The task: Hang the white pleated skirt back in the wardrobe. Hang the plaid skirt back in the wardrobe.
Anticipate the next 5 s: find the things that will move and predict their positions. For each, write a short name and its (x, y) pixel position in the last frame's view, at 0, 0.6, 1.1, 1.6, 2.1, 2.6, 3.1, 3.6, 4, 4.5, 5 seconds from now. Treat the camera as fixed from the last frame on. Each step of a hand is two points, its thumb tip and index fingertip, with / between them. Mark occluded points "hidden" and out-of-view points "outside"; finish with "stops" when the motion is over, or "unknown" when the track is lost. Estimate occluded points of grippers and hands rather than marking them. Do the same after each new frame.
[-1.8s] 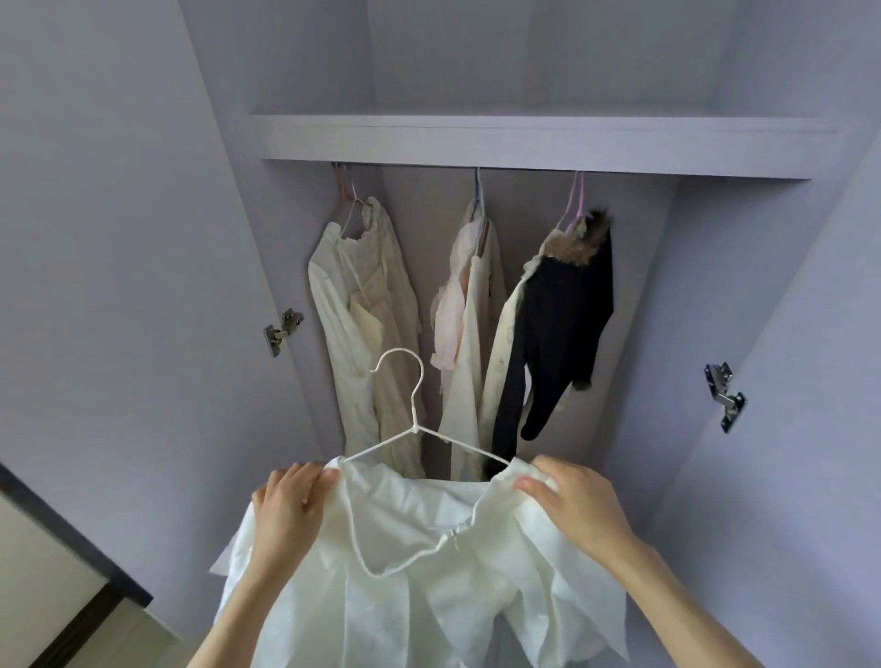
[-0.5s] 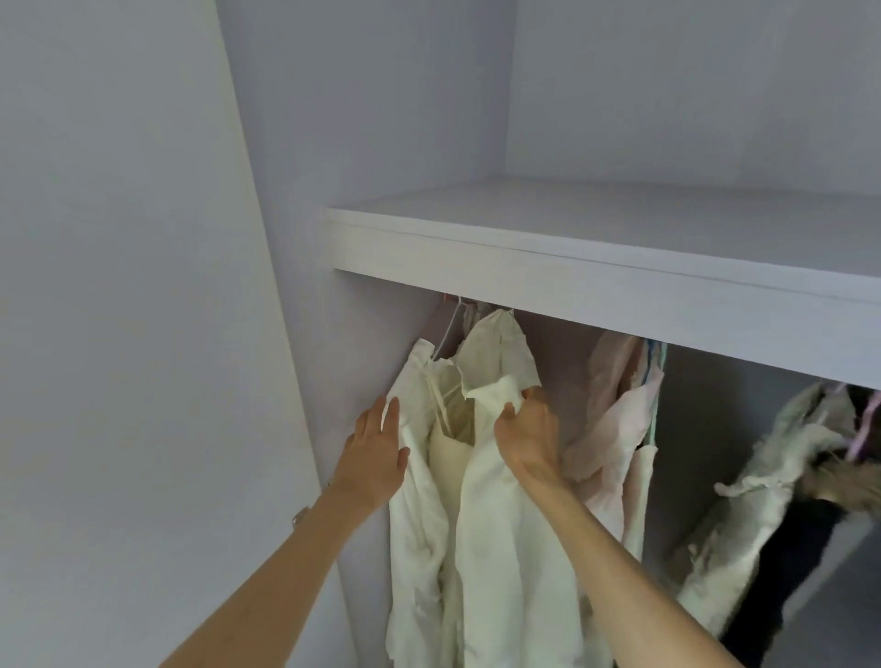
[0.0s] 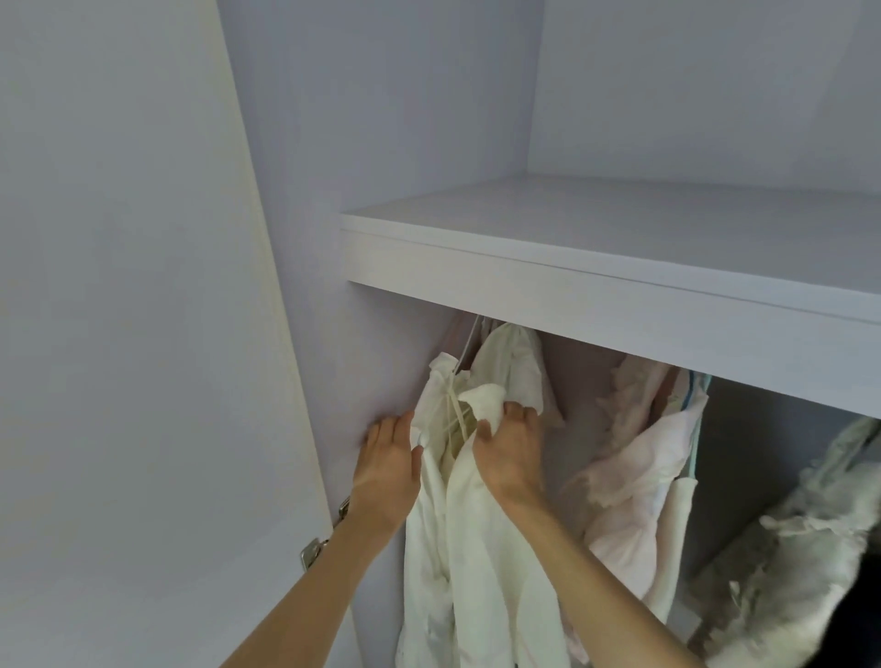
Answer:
white pleated skirt on hanger: (493, 516) (415, 464) hidden hidden hidden hidden hidden hidden hidden hidden hidden
left hand: (417, 436)/(406, 399) (397, 441)/(399, 418) (386, 546)/(391, 493) outside unknown
right hand: (487, 419)/(503, 406) (421, 403)/(437, 375) (424, 514)/(445, 463) outside unknown

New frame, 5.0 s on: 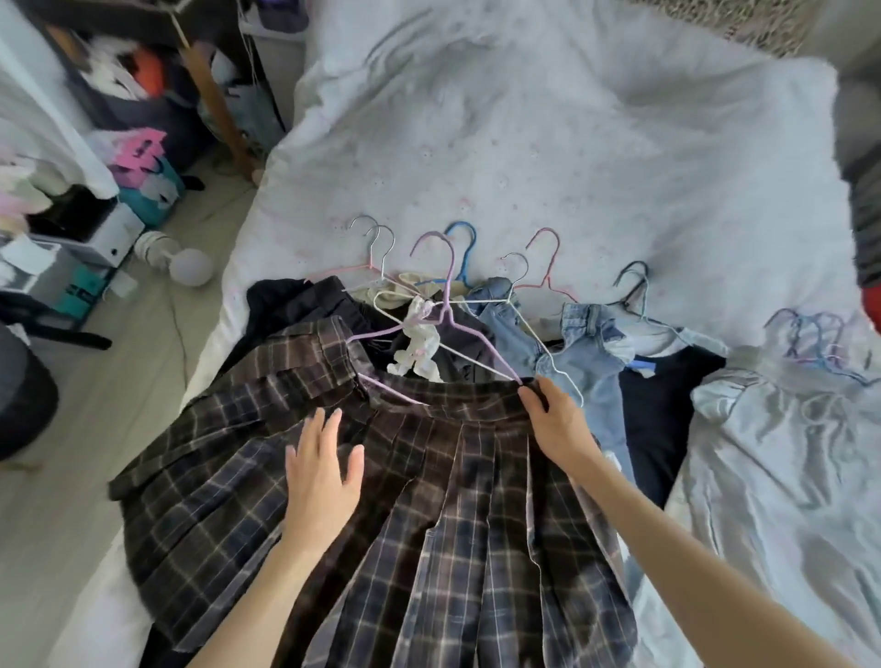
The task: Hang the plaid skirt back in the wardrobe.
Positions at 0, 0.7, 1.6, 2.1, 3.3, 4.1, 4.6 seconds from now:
plaid skirt on hanger: (392, 516) outside hidden hidden hidden hidden hidden
left hand: (357, 446)/(337, 410) outside unknown
right hand: (523, 385)/(521, 401) outside unknown

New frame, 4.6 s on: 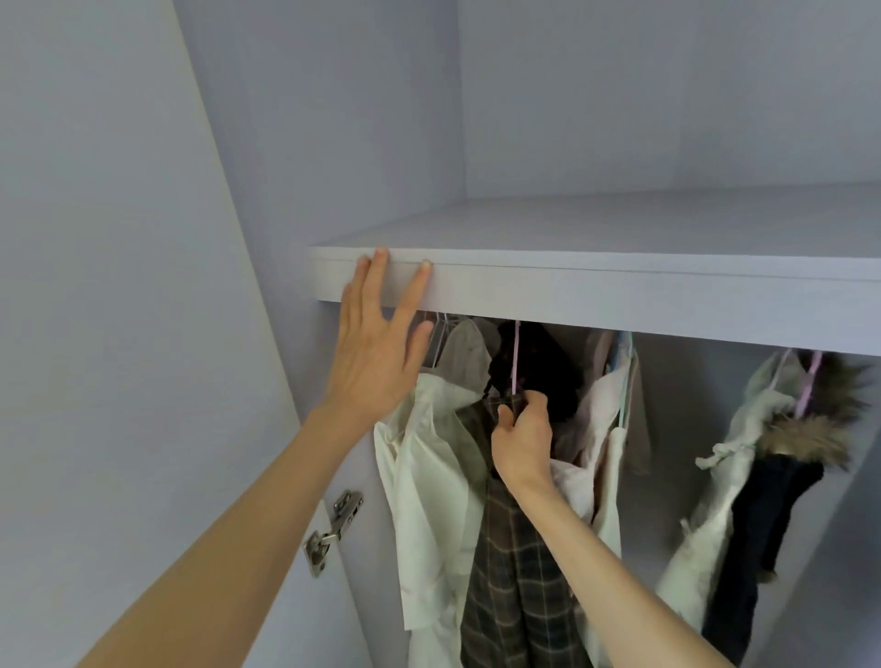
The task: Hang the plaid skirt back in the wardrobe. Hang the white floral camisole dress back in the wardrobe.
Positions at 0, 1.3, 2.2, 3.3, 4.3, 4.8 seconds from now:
plaid skirt on hanger: (520, 551) (426, 504) outside stops
left hand: (422, 317)/(417, 261) (348, 398)/(354, 340) outside unknown
right hand: (505, 407)/(514, 393) (411, 420)/(431, 386) outside unknown

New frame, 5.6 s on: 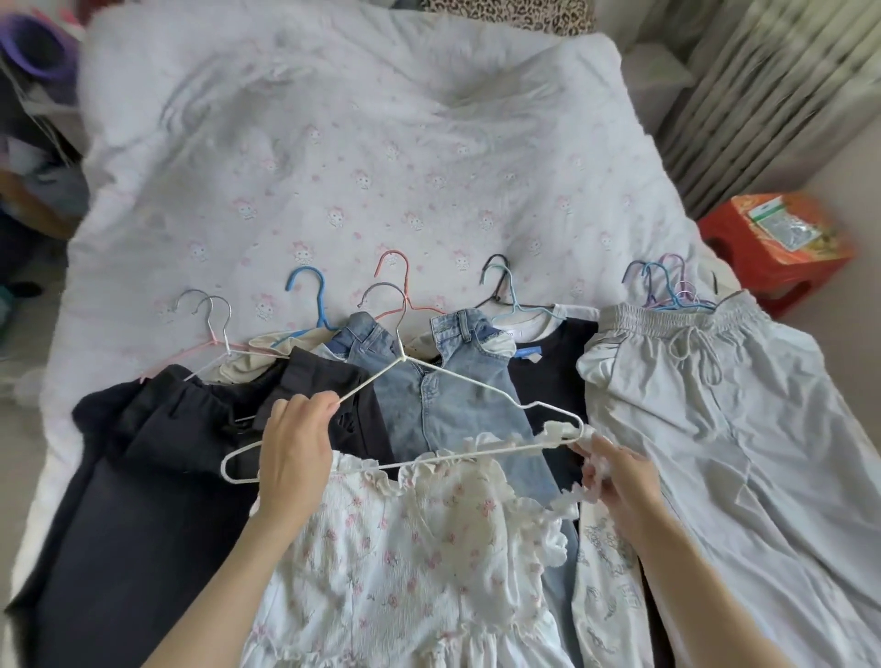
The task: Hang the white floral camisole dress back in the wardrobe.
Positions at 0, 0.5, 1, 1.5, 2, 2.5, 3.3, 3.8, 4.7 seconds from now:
white floral camisole dress on hanger: (420, 578) (432, 583) (517, 646) outside hidden hidden hidden hidden hidden
left hand: (322, 408)/(330, 406) (361, 420)/(367, 414) (587, 468)/(581, 458) unknown
right hand: (586, 441)/(580, 447) (639, 433)/(624, 422) (868, 606)/outside unknown

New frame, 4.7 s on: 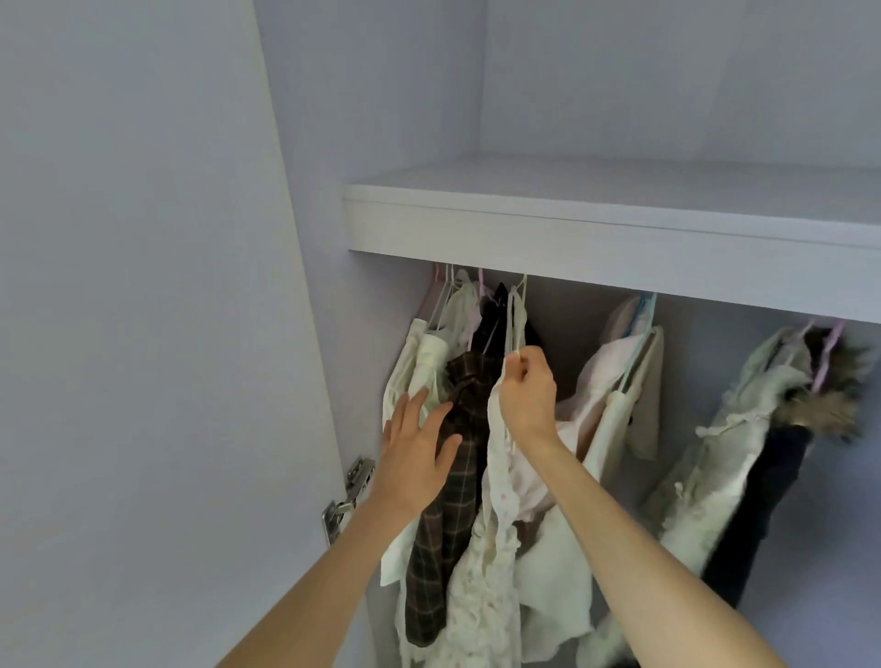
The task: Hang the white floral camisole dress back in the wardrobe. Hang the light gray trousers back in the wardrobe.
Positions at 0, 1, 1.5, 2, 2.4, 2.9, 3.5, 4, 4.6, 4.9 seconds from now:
white floral camisole dress on hanger: (482, 578) (489, 507) (469, 523) (501, 575) stops
left hand: (456, 431)/(449, 396) (443, 422)/(439, 387) (429, 431)/(420, 388) (448, 439)/(432, 408) (460, 526)/(438, 477) outside unknown
right hand: (518, 353)/(510, 368) (455, 346)/(458, 320) (439, 355)/(443, 328) (567, 477)/(590, 489) (536, 503)/(522, 473) outside unknown

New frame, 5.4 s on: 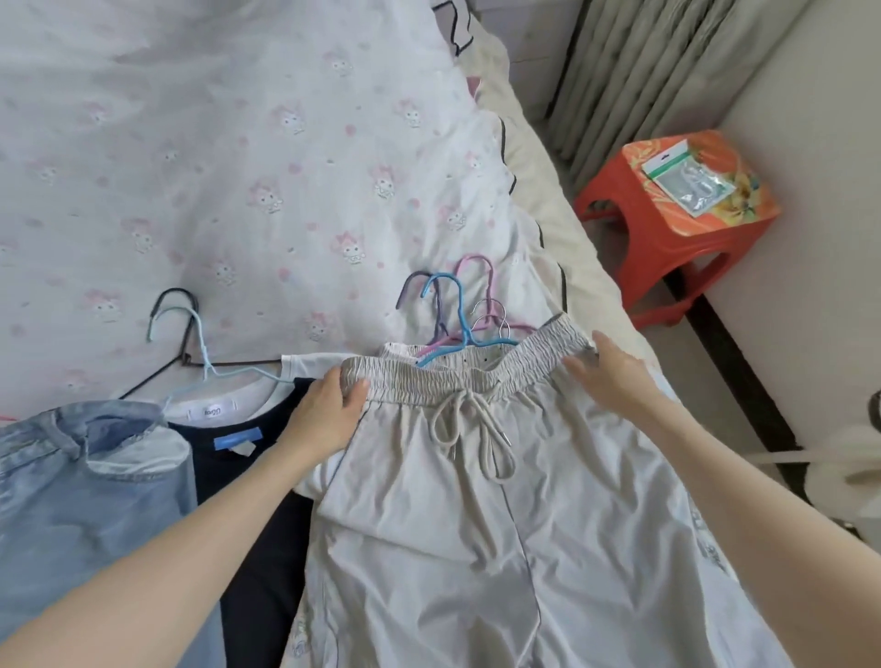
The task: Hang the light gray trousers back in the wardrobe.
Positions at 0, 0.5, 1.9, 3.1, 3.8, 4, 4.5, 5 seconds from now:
light gray trousers on hanger: (509, 530) (515, 564) hidden hidden hidden hidden hidden hidden
left hand: (366, 378)/(348, 366) (388, 434)/(376, 401) unknown
right hand: (568, 356)/(589, 345) (661, 451)/(725, 490) unknown

